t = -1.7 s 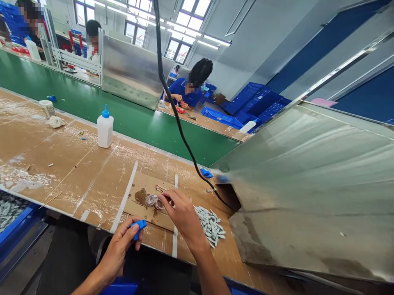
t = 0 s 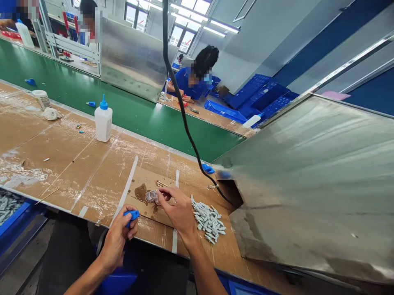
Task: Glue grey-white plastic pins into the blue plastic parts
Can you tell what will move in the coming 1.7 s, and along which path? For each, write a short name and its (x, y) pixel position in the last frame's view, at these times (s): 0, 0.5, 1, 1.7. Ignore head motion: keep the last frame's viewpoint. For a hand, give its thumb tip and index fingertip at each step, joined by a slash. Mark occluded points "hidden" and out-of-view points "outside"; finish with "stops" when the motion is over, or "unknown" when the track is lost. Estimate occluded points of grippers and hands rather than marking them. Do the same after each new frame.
blue plastic part: (131, 216) (138, 214) (142, 219) (143, 252)
grey-white plastic pin: (156, 193) (162, 211) (156, 220) (159, 258)
left hand: (132, 211)/(136, 215) (138, 211)/(141, 212) (144, 216)/(146, 217) (142, 255)/(152, 248)
right hand: (160, 192)/(158, 191) (166, 214)/(165, 211) (160, 223)/(158, 221) (160, 262)/(161, 261)

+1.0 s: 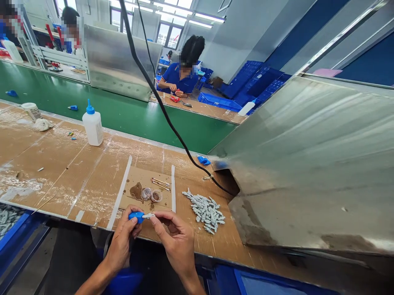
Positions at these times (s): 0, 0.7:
blue plastic part: (136, 217) (136, 249)
grey-white plastic pin: (148, 216) (150, 253)
left hand: (137, 215)/(140, 215) (136, 252)/(145, 244)
right hand: (152, 219)/(151, 217) (152, 257)/(150, 255)

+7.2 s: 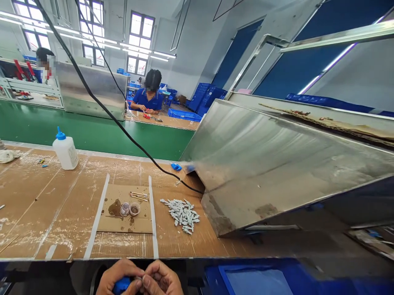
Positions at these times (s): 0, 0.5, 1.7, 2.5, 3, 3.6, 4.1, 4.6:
blue plastic part: hidden (125, 278) (117, 247) (109, 234) (113, 237) (112, 244) (115, 260) (98, 208)
grey-white plastic pin: hidden hidden (130, 208) (130, 207) (127, 234) (124, 245) (126, 263) (109, 204)

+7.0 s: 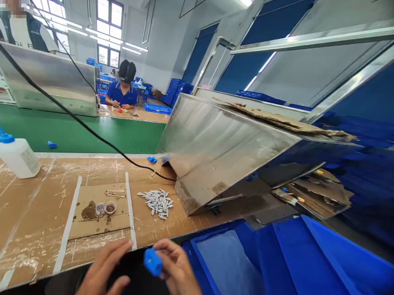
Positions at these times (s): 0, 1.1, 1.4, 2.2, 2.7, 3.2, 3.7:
blue plastic part: (153, 262) (72, 254) (63, 252) (60, 248) (63, 248) (62, 267) (67, 279)
grey-white plastic pin: hidden (119, 208) (100, 209) (100, 228) (96, 241) (92, 266) (95, 279)
left hand: (121, 274)/(124, 249) (91, 250)/(102, 249) (88, 248)/(98, 249) (86, 246)/(94, 243) (89, 247)/(97, 245) (89, 277)/(97, 265) (91, 294)/(97, 277)
right hand: (160, 255)/(154, 251) (122, 207)/(121, 205) (104, 207)/(98, 206) (106, 227)/(105, 226) (102, 241)/(100, 240) (98, 270)/(90, 269) (100, 283)/(92, 284)

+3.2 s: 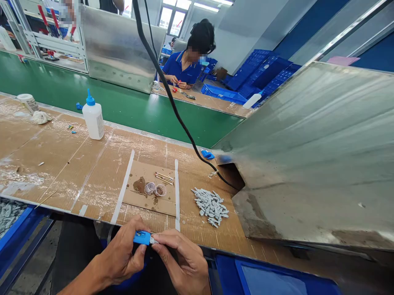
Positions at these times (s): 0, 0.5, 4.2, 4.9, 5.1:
blue plastic part: (142, 238) (157, 251) (123, 98) stops
grey-white plastic pin: (153, 240) (156, 254) hidden hidden hidden
left hand: (143, 243)/(150, 236) (143, 257)/(152, 249) (156, 242)/(156, 225) (148, 222)/(155, 223) (152, 224)/(158, 221)
right hand: (156, 245)/(153, 243) (159, 259)/(157, 260) unknown

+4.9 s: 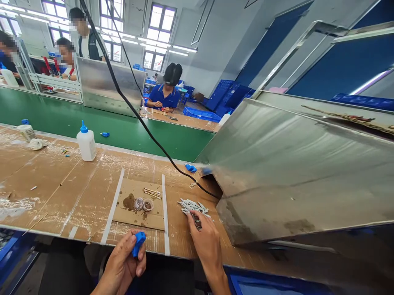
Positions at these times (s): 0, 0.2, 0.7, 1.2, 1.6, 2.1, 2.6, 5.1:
blue plastic part: (139, 243) (139, 242) (145, 248) (144, 246) (137, 242) (127, 237) (127, 231) (127, 142)
grey-white plastic pin: hidden (186, 216) (169, 240) (161, 253) (160, 216) (139, 201) (145, 205) hidden
left hand: (135, 234)/(142, 236) (139, 236)/(146, 234) (142, 237)/(148, 243) (144, 242)/(151, 239) (136, 239)/(142, 235) (124, 233)/(129, 230) (124, 227)/(130, 225) unknown
right hand: (189, 215)/(188, 212) (186, 220)/(184, 212) (171, 241)/(169, 236) (162, 254)/(167, 253) (164, 213)/(164, 216) (142, 197)/(141, 199) (148, 201)/(149, 204) unknown

